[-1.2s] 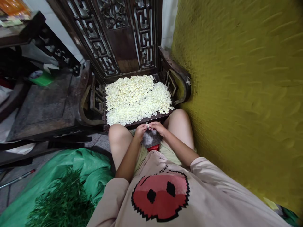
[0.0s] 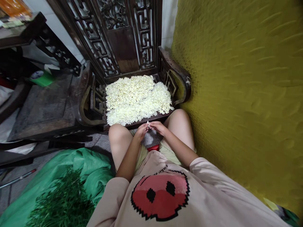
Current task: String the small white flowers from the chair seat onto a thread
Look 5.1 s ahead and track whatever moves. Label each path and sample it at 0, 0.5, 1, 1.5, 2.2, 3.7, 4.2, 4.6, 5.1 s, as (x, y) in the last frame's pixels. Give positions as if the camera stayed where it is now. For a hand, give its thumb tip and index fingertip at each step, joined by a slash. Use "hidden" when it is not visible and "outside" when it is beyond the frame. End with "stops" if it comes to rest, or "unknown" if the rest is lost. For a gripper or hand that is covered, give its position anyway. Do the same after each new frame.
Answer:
small white flower: (148, 124) (148, 124) (148, 123) (149, 124) (148, 124) (147, 125) (154, 121) (151, 125) (151, 127)
small white flower: hidden hidden hidden hidden hidden hidden (136, 122) (145, 123) (144, 122)
left hand: (148, 123)/(148, 124) (148, 124)/(148, 125) (148, 123)/(148, 124) (149, 124)/(148, 125) (148, 123)/(148, 125) (145, 123)/(145, 126) (136, 121)/(136, 122) (143, 121)/(143, 123) (143, 121)/(142, 123)
right hand: (149, 124)/(148, 125) (149, 124)/(148, 124) (149, 124)/(147, 124) (149, 124)/(148, 125) (149, 124)/(148, 125) (148, 124)/(147, 126) (155, 121)/(153, 122) (152, 124)/(150, 124) (152, 125)/(151, 125)

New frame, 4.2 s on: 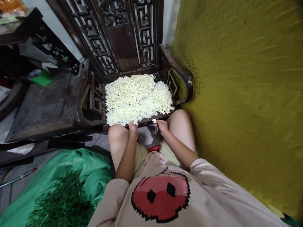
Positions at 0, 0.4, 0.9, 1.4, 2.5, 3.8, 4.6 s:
small white flower: (154, 121) (151, 126) (152, 127) (150, 128) (146, 124) stops
small white flower: (136, 122) (145, 124) (144, 122) (126, 116) hidden hidden hidden
left hand: (136, 121)/(136, 122) (144, 121)/(143, 124) (143, 122)/(142, 124) (127, 114)/(128, 117) (147, 123)/(146, 122) (147, 122)/(146, 121) (147, 122)/(146, 124)
right hand: (155, 121)/(154, 123) (152, 124)/(151, 125) (152, 125)/(151, 125) (150, 126)/(149, 126) (148, 124)/(147, 123) stops

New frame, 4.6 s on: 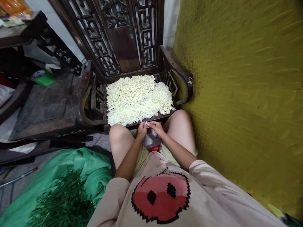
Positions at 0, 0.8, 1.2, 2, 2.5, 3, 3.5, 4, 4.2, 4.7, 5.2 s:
small white flower: (146, 124) (148, 124) (153, 121) (149, 127) (151, 127) (155, 123) stops
small white flower: hidden hidden (142, 122) (147, 123) (149, 124) (149, 124) (150, 125) (146, 122) (146, 123) (147, 123) (148, 123)
left hand: (147, 122)/(147, 124) (148, 122)/(148, 125) (141, 121)/(140, 122) (146, 123)/(146, 123) (148, 121)/(147, 124) (149, 122)/(149, 124) (148, 123)/(149, 125) (146, 122)/(147, 125) stops
right hand: (148, 125)/(148, 123) (150, 123)/(151, 124) (154, 119)/(155, 121) (150, 124)/(149, 125) (149, 122)/(151, 123) (150, 121)/(151, 123) (149, 122)/(150, 124) (147, 123)/(147, 124) (146, 123)/(146, 125) (146, 124)/(148, 123) (149, 123)/(149, 123)

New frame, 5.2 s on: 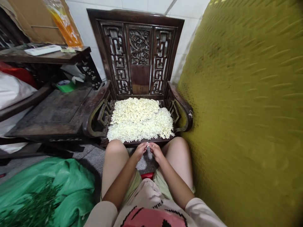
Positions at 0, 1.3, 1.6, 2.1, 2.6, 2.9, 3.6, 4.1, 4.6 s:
small white flower: (148, 144) (123, 128) hidden hidden hidden hidden hidden hidden hidden
left hand: (148, 142)/(147, 146) (125, 127)/(125, 128) (127, 129)/(126, 127) (148, 145)/(148, 147) (149, 147)/(147, 146) (149, 147)/(148, 147) (150, 146)/(149, 147) (148, 143)/(148, 146) (148, 143)/(148, 146)
right hand: (149, 144)/(148, 145) (152, 143)/(155, 147) (152, 144)/(153, 146) (147, 146)/(147, 147) stops

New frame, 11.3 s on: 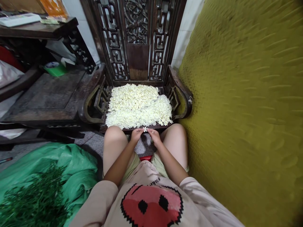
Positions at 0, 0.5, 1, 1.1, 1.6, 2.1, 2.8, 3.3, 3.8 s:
small white flower: (145, 129) (146, 130) (162, 116) hidden hidden hidden hidden hidden hidden
small white flower: hidden hidden hidden (155, 124) (149, 136) (145, 131) stops
left hand: (145, 129)/(144, 130) (146, 129)/(144, 132) (145, 132)/(144, 134) (146, 130)/(145, 132) (149, 136)/(148, 136) (146, 131)/(143, 132) stops
right hand: (147, 129)/(146, 131) (148, 131)/(148, 131) (162, 112)/(158, 115) (158, 118)/(153, 120) (152, 128)/(146, 133) (147, 131)/(146, 131) stops

